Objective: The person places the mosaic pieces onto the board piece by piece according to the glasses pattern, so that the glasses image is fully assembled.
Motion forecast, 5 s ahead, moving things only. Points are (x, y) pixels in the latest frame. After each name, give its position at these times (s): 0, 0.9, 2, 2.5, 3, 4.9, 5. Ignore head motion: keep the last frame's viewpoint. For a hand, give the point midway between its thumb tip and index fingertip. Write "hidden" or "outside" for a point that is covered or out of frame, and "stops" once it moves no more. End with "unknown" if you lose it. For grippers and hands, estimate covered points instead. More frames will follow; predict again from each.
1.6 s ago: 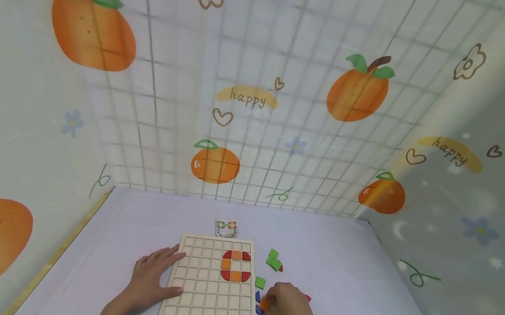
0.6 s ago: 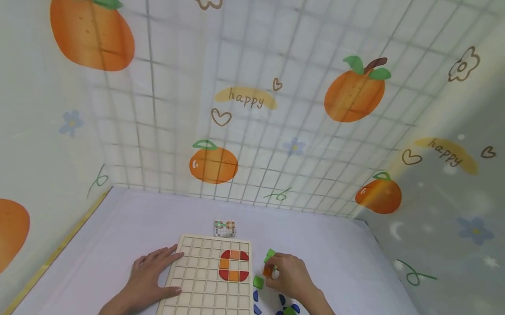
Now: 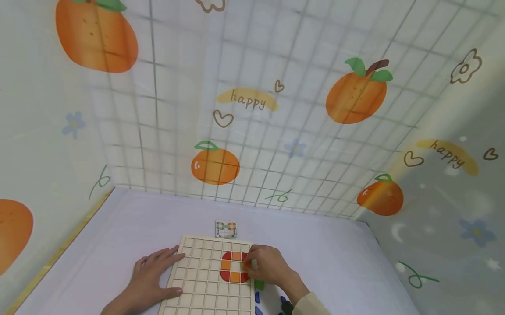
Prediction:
blue semicircle tile: (282, 300) (282, 300) (286, 299) (260, 292) (244, 288) stops
right hand: (243, 267) (256, 272) (283, 302) (258, 293) (242, 289) unknown

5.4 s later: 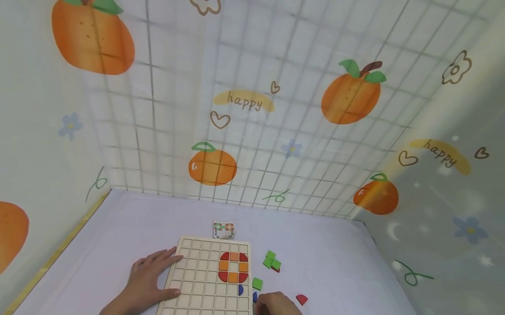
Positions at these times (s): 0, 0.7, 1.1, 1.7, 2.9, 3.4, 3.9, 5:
blue semicircle tile: (255, 297) (255, 297) (255, 297) (255, 297) (255, 297) (256, 305) (257, 314) hidden
right hand: outside (240, 302) (239, 308) (237, 306) (250, 314) (243, 311) outside outside

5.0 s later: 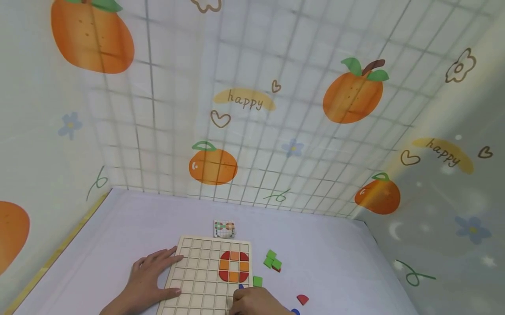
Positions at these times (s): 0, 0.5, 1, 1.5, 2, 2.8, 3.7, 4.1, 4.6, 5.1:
green square tile: (257, 281) (257, 281) (257, 281) (257, 281) (254, 267) (213, 271) (214, 273) stops
right hand: outside outside (243, 297) (255, 286) (251, 269) (217, 270) (214, 270) (212, 273) stops

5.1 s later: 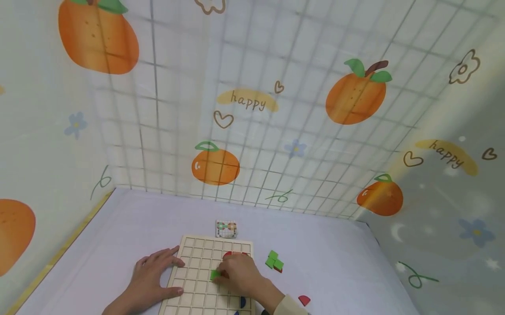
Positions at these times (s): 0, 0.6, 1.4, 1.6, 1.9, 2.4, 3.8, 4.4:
green square tile: (270, 262) (270, 262) (270, 262) (270, 262) (270, 262) (270, 263) (204, 269) (203, 273)
green square tile: (278, 264) (278, 264) (277, 263) (277, 263) (276, 268) (277, 272) (281, 277) (281, 277)
right hand: (213, 276) (216, 277) (265, 260) (269, 264) (268, 270) (268, 269) (202, 271) (203, 277)

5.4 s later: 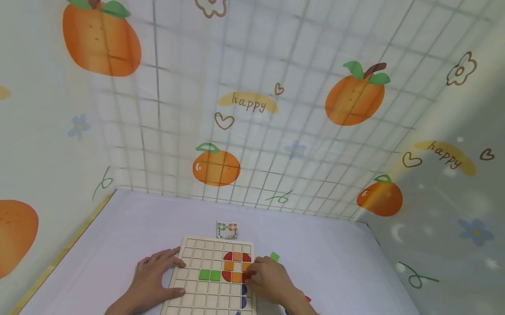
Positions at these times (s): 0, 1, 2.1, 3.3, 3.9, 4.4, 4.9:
green square tile: hidden (282, 275) (288, 300) stops
red quarter-circle tile: (308, 299) hidden (306, 300) (265, 256) (212, 253) (206, 260) (205, 263)
right hand: (245, 276) (276, 275) (294, 303) (262, 254) (209, 251) (202, 263) (205, 263)

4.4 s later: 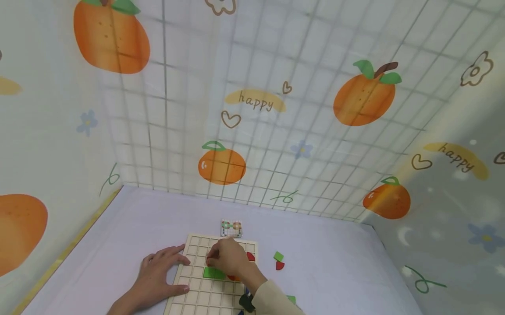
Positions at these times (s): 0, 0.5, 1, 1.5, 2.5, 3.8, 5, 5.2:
green square tile: (279, 256) (279, 256) (279, 256) (279, 256) (259, 250) (201, 261) stops
right hand: (206, 261) (209, 261) (211, 259) (240, 251) (251, 251) (199, 263) (227, 250) (251, 251)

